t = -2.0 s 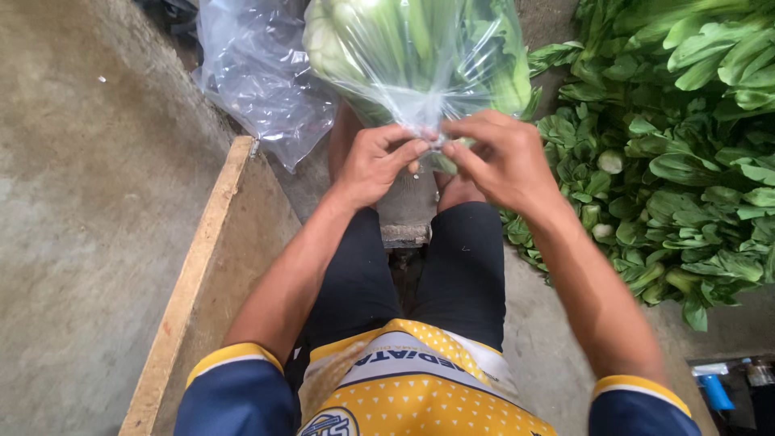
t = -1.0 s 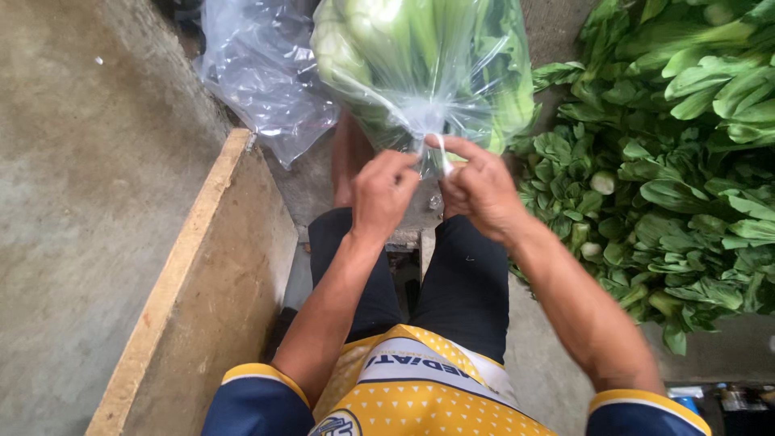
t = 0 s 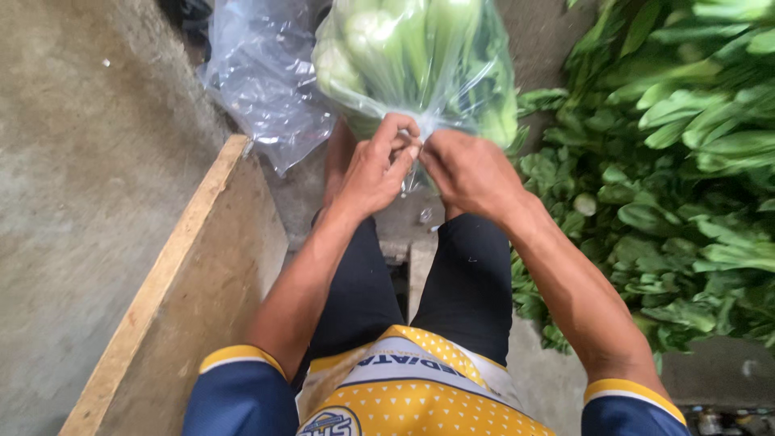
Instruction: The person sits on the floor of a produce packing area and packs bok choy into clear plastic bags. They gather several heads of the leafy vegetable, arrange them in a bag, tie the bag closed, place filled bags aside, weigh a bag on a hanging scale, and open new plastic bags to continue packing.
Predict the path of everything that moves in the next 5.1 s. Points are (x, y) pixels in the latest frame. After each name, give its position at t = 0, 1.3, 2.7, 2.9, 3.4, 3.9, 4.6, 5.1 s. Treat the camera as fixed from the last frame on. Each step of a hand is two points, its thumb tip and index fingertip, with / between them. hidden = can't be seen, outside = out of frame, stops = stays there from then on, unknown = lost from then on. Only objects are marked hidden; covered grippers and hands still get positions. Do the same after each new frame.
clear bag filled with bok choy: (414, 70) (395, 13) (406, 46) (401, 65) (405, 99) (419, 95) (399, 93) (382, 95)
left hand: (412, 152)/(408, 135) (393, 40)/(408, 20) (357, 67)/(380, 49) (396, 7)/outside (410, 20)/outside (415, 26)/(416, 2) (347, 27)/outside (316, 53)/(318, 41)
right hand: (429, 162)/(440, 155) (436, 38)/(433, 24) (478, 15)/(481, 9) (449, 59)/(455, 40) (439, 32)/(429, 19) (466, 124)/(453, 100) (460, 140)/(457, 129) (460, 85)/(448, 71)

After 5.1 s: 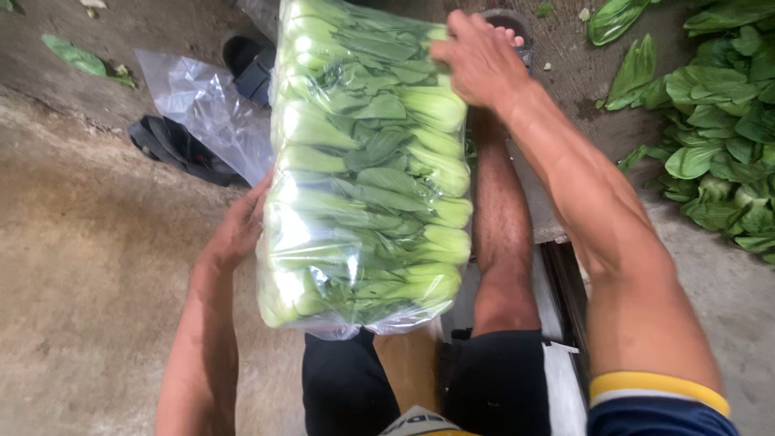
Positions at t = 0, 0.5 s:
left hand: (272, 195)/(278, 168) (260, 171)/(276, 145)
right hand: (463, 69)/(437, 66) (456, 100)/(468, 74)

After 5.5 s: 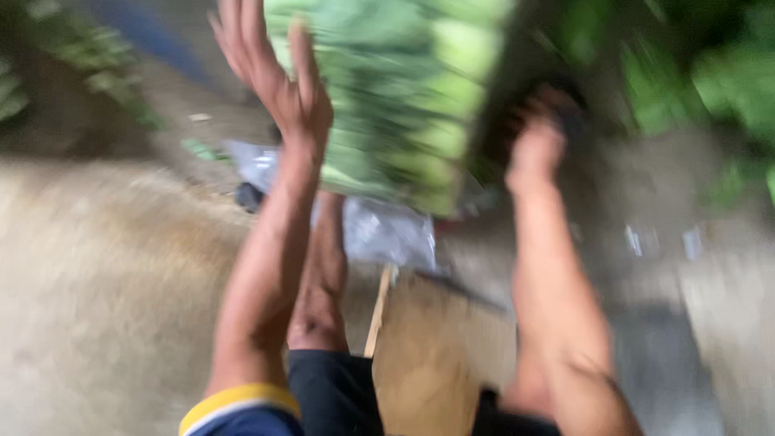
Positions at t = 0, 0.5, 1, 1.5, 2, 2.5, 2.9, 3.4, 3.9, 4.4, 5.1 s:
clear bag filled with bok choy: (387, 91) (417, 14) (360, 195) (182, 433) (98, 409) (36, 368) outside outside outside outside outside
right hand: (537, 80)/(525, 60) (394, 29)/(380, 41) (294, 320)/(296, 173) unknown

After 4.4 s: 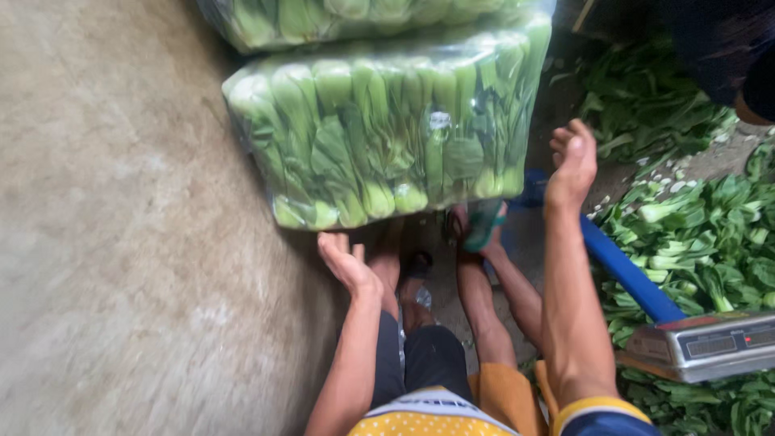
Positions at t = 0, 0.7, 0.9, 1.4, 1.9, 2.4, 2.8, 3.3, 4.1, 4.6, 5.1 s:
left hand: (323, 234)/(320, 221) (349, 271)/(325, 247) (363, 341)/(359, 325) (392, 364)/(389, 347) (395, 330)/(395, 308) (415, 283)/(419, 264) (353, 292)/(351, 263) (425, 283)/(427, 254) (610, 367)/(591, 320) (677, 365)/(633, 325) (715, 399)/(687, 362)
right hand: (573, 122)/(565, 106) (517, 282)/(512, 269) (502, 352)/(489, 343) (550, 410)/(541, 391) outside/(452, 423) (459, 435)/(453, 416) (460, 430)/(454, 410) outside/(446, 424) outside/(448, 435) outside/(454, 431) outside/(453, 428)

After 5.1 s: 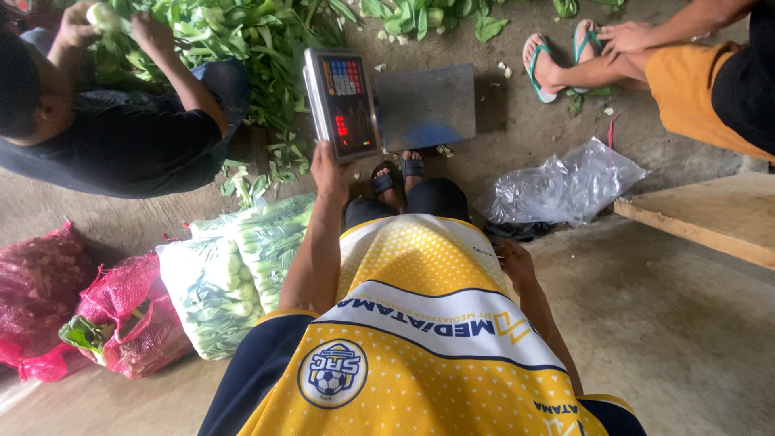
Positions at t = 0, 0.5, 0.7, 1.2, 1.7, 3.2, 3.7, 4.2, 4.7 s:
empty clear plastic bag: (562, 187) (562, 187) (562, 187) (562, 187) (562, 187) (550, 278) (558, 269) (456, 182) (390, 216)
left hand: (322, 128)/(329, 121) (325, 116)/(324, 113) (325, 112)/(324, 106) (336, 206)/(338, 192) (341, 222)/(333, 215) (392, 250)/(377, 227) (470, 254)/(491, 234) (424, 125)/(409, 115) (360, 191)/(354, 170)
right hand: (498, 241)/(492, 236) (502, 243)/(494, 241) (504, 247)/(495, 247) (499, 261)/(492, 260) (518, 287)/(510, 285) (528, 298)/(533, 301) (526, 288)/(543, 276) (432, 254)/(464, 225) (481, 295)/(480, 295)

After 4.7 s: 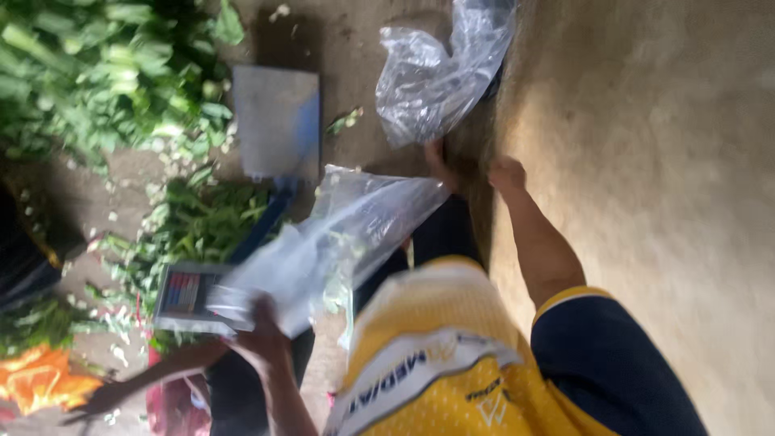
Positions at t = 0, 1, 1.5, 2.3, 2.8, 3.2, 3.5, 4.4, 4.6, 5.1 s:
empty clear plastic bag: (327, 248) (368, 195) (290, 167) (329, 182) (252, 116) (229, 282) (233, 297) (179, 195) (167, 216) (150, 264)
crumpled clear plastic bag: (442, 75) (441, 212) (449, 112) outside outside stops
left hand: (260, 306)/(241, 301) (372, 234)/(329, 214) (287, 203)/(329, 183) (308, 207)/(331, 190) (347, 136)/(340, 124) (289, 287)/(271, 260) (255, 323)/(243, 307) (149, 193)/(128, 175) (69, 219)/(87, 211) (84, 280)/(119, 280)
right hand: (483, 157)/(483, 157) (376, 260)/(375, 253) (517, 119)/(516, 85) unknown

